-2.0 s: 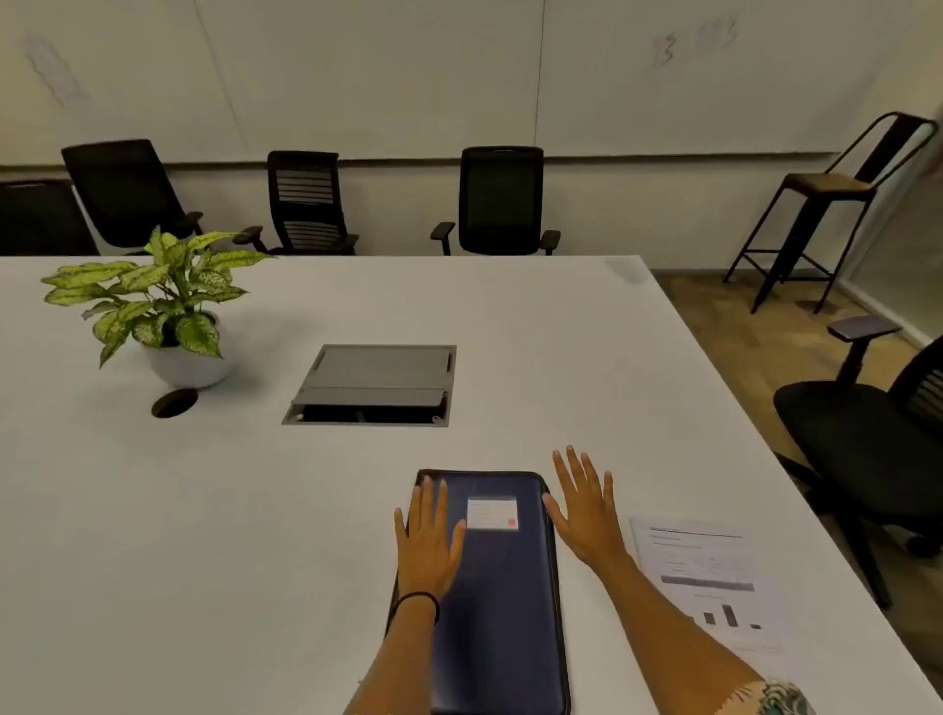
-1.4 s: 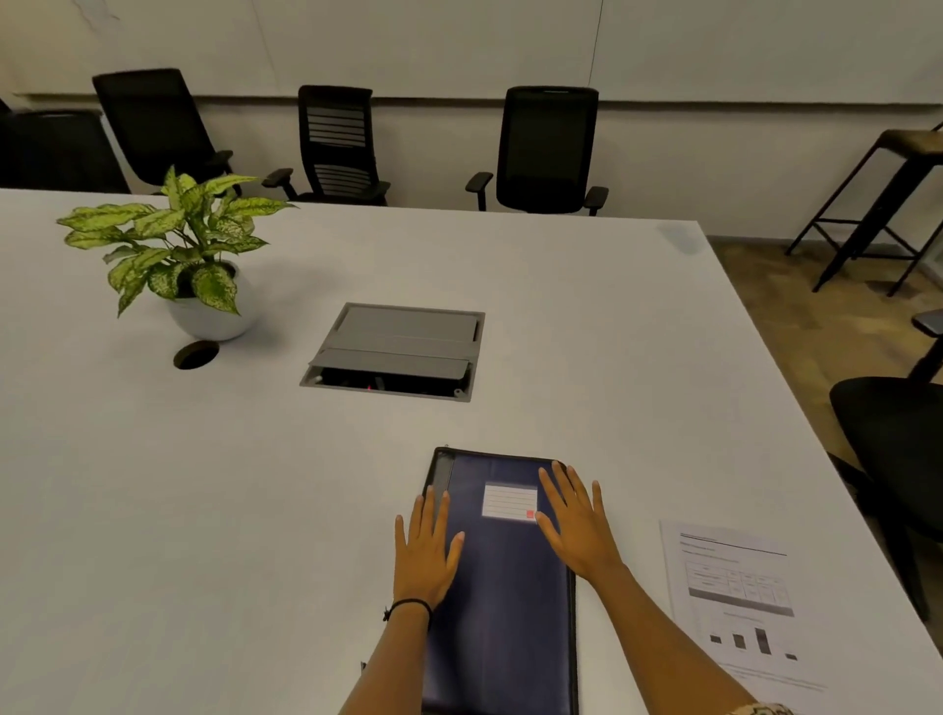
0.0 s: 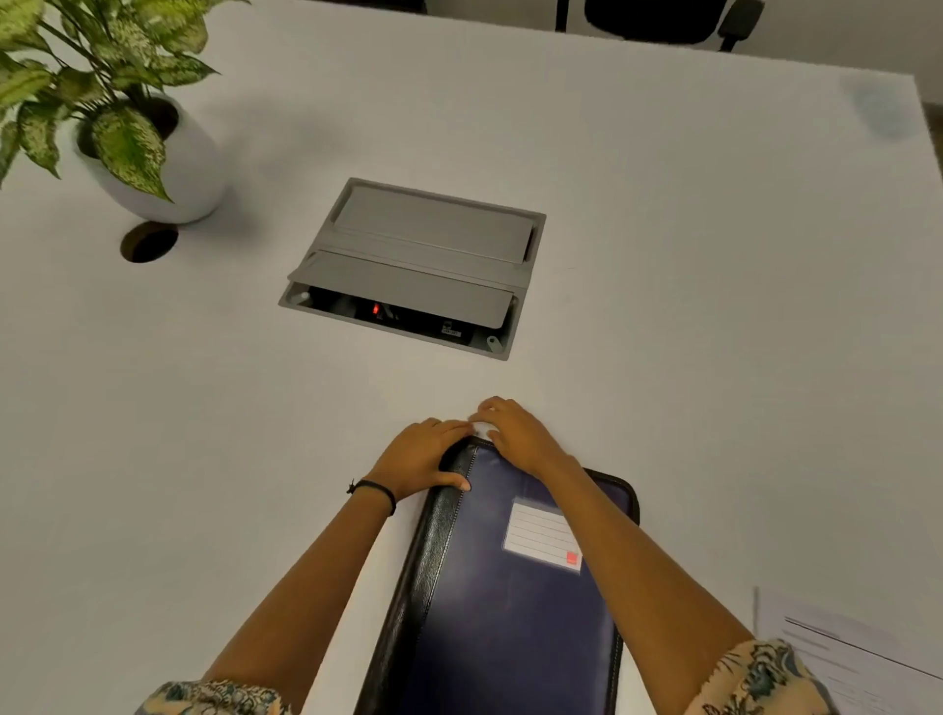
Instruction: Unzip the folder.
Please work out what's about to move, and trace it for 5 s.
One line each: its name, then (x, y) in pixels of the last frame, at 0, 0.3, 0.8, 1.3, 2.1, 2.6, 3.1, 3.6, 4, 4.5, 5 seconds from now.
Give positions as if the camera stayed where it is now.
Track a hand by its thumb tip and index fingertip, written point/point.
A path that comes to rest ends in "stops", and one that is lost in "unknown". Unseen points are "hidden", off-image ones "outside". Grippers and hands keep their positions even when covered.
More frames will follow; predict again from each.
left hand: (478, 485)/(475, 424) (472, 478)/(470, 428) (463, 476)/(464, 434) (462, 476)/(462, 434) (453, 466)/(458, 435) (450, 465)/(455, 435) (502, 472)/(504, 445) (500, 458)/(498, 442) (500, 458)/(497, 444) (593, 483)/(588, 468) (616, 483)/(609, 474)
right hand: (492, 427)/(471, 414) (477, 428)/(462, 423) (481, 428)/(473, 435) (508, 437)/(501, 442) (480, 435)/(472, 442) (520, 437)/(514, 447) (527, 442)/(518, 446) (560, 468)/(549, 458) (634, 498)/(628, 489) (633, 492)/(622, 490) (650, 528)/(638, 514)

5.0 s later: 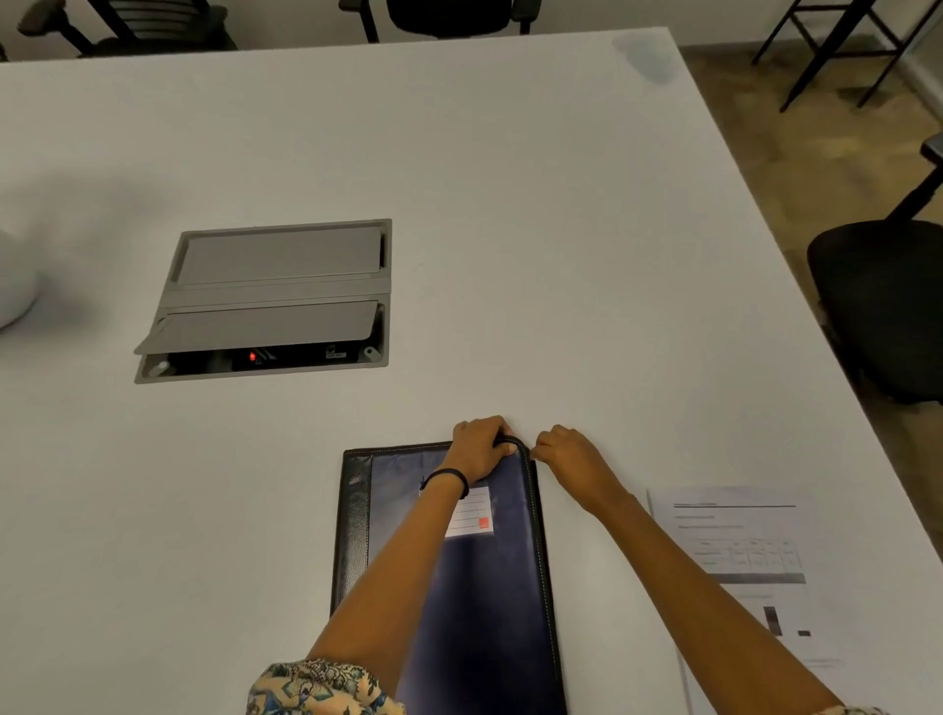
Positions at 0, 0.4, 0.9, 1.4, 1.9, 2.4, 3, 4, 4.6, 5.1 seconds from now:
navy zip folder: (454, 582) (457, 579) (453, 581) (463, 589) (463, 599) (467, 627) (446, 586) (440, 598) (441, 602) (441, 616)
left hand: (510, 443)/(504, 438) (518, 444)/(512, 440) (512, 439)/(506, 433) (536, 542)/(547, 524) (512, 557)/(542, 524) (510, 558)/(541, 527) (513, 600)/(552, 553) (509, 639)/(556, 582) (511, 647)/(558, 592) outside/(571, 670)
right hand: (552, 472)/(538, 463) (559, 478)/(544, 473) (557, 581)/(542, 557) (551, 581)/(543, 565) (557, 560)/(552, 561) (572, 602)/(557, 598) (557, 600)/(560, 603) (571, 632)/(567, 643) outside outside

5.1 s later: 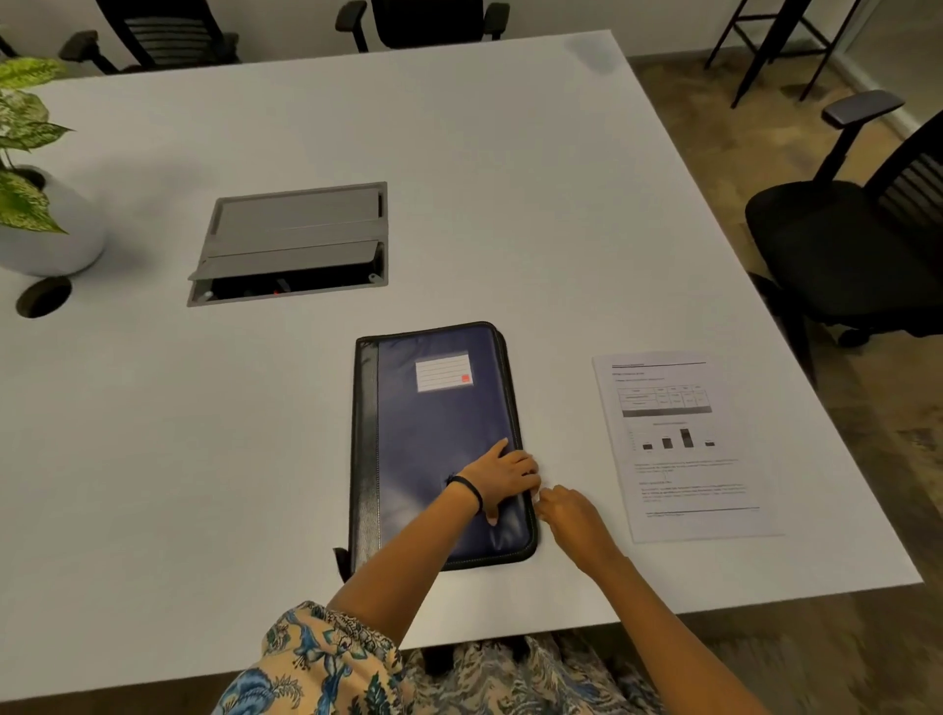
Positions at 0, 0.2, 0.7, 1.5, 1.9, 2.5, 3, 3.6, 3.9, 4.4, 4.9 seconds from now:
left hand: (493, 515)/(534, 476) (494, 513)/(533, 476) (502, 510)/(533, 481) (509, 517)/(535, 498) (466, 542)/(463, 550) (515, 578)/(516, 585) (494, 566)/(495, 598) (395, 582)/(393, 612) (364, 584)/(363, 611) (336, 601)/(333, 632) (346, 595)/(341, 617)
right hand: (547, 522)/(546, 523) (562, 562)/(551, 560) (544, 598)/(539, 579) (513, 598)/(516, 598) (509, 572)/(515, 588) (523, 571)/(502, 571) (519, 525)/(530, 544) (523, 520)/(531, 539) (530, 511)/(537, 528) (536, 509)/(540, 528) (539, 514)/(539, 523)

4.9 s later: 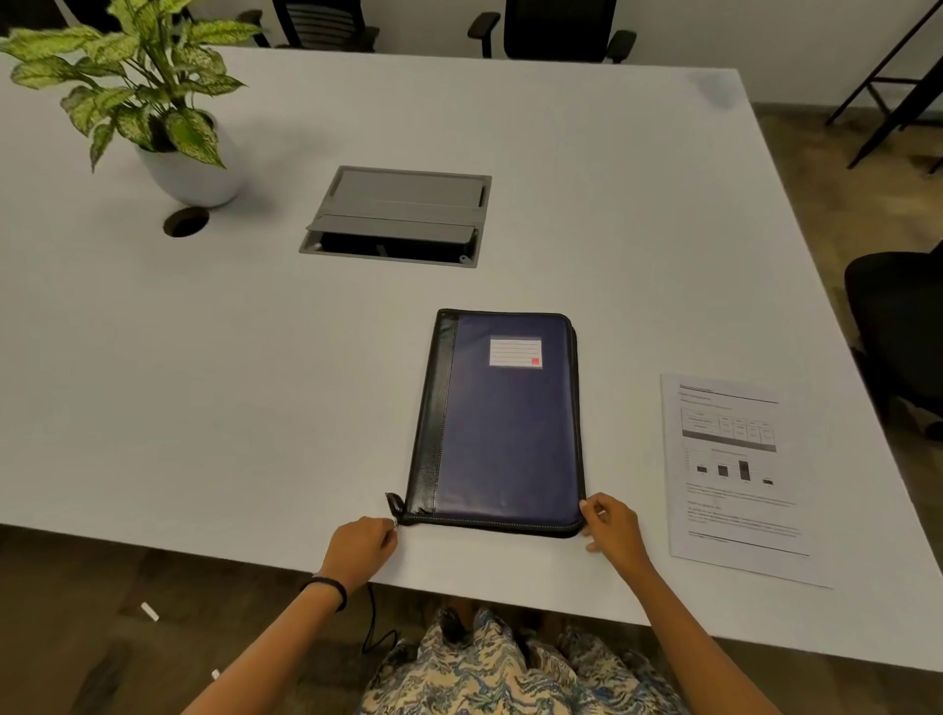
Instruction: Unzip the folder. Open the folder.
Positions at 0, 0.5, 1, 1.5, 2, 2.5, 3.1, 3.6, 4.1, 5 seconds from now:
navy zip folder: (500, 419) (500, 418) (512, 416) (512, 410) (489, 408) (451, 407) (445, 417) (450, 430) (453, 429) (453, 421)
left hand: (392, 528)/(384, 546) (417, 469)/(408, 458) (438, 462)/(428, 441) (462, 436)/(458, 435) (449, 329)/(438, 292) (325, 340)/(317, 331) (318, 406)/(282, 376) (329, 439)/(298, 418) (338, 440)/(313, 411) (688, 444)/(662, 417)
right hand: (582, 503)/(581, 512) (578, 486)/(581, 486) (596, 485)/(591, 484) (562, 420)/(539, 418) (429, 449)/(414, 441) (498, 465)/(502, 440) (539, 479)/(548, 444) (553, 485)/(557, 442) (553, 495)/(562, 449) (749, 525)/(774, 496)

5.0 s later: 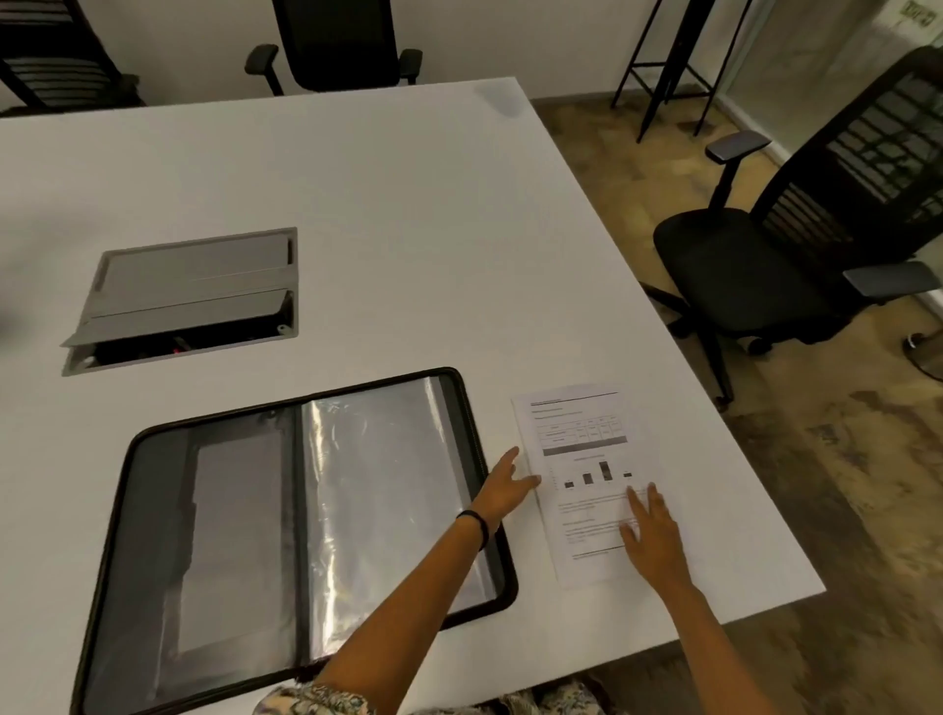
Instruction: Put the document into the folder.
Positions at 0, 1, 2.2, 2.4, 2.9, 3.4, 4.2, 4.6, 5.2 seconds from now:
printed document with bar chart: (597, 476) (599, 458) (431, 410) (455, 364) (459, 373) (448, 351) (439, 272) (435, 268) (403, 258)
left hand: (542, 475)/(516, 448) (551, 463)/(559, 452) (355, 438)/(363, 421) (366, 395)/(374, 378) (371, 395)/(377, 380) (344, 443)/(326, 392) (345, 437)/(338, 391) (352, 412)/(351, 391) (361, 401)/(356, 387)
right hand: (622, 524)/(635, 486) (636, 499)/(657, 470) (464, 410)/(470, 397) (475, 377)/(489, 361) (476, 380)/(487, 361) (464, 345)/(477, 331) (452, 290)/(471, 280) (449, 286)/(468, 277) (419, 278)/(435, 270)

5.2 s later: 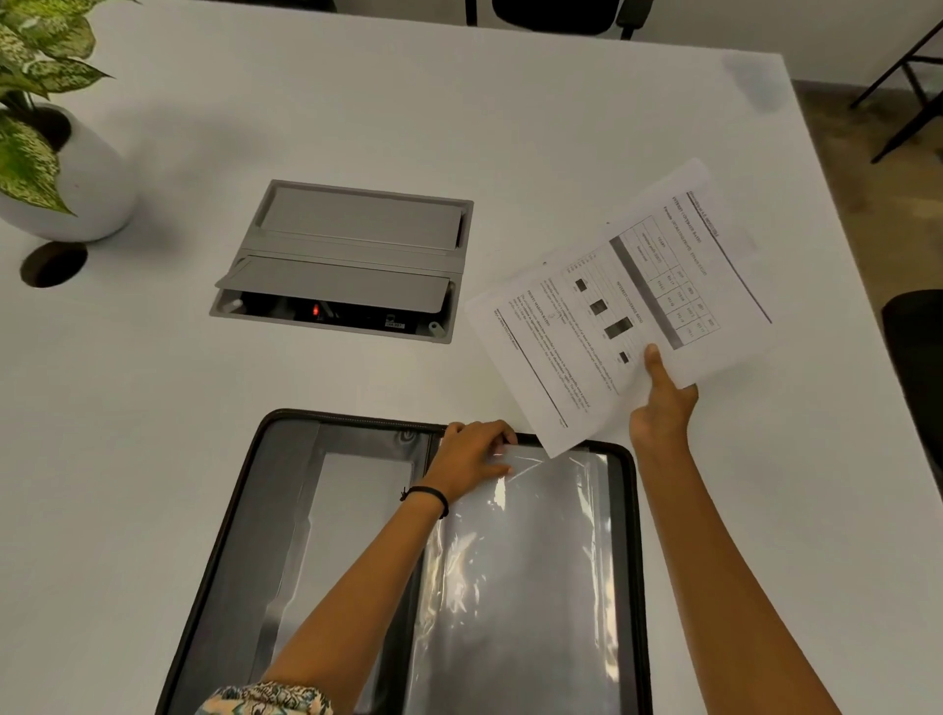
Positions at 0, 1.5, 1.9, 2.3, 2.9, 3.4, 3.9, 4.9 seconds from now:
printed document with bar chart: (625, 307) (552, 353) (543, 353) (534, 372) (519, 398) (519, 414) (521, 435) (517, 514)
left hand: (515, 468)/(511, 445) (472, 450)/(476, 439) (451, 438)/(448, 439) (453, 441)/(450, 439) (457, 399)/(441, 368) (457, 402)/(456, 387) (461, 379)/(462, 375) (463, 406)/(480, 386)
right hand: (646, 347)/(665, 338) (583, 354)/(601, 346) (577, 351)/(588, 335) (566, 359)/(574, 342) (566, 384)/(561, 374) (573, 398)/(573, 391) (580, 409)/(579, 401) (590, 411)/(577, 397)

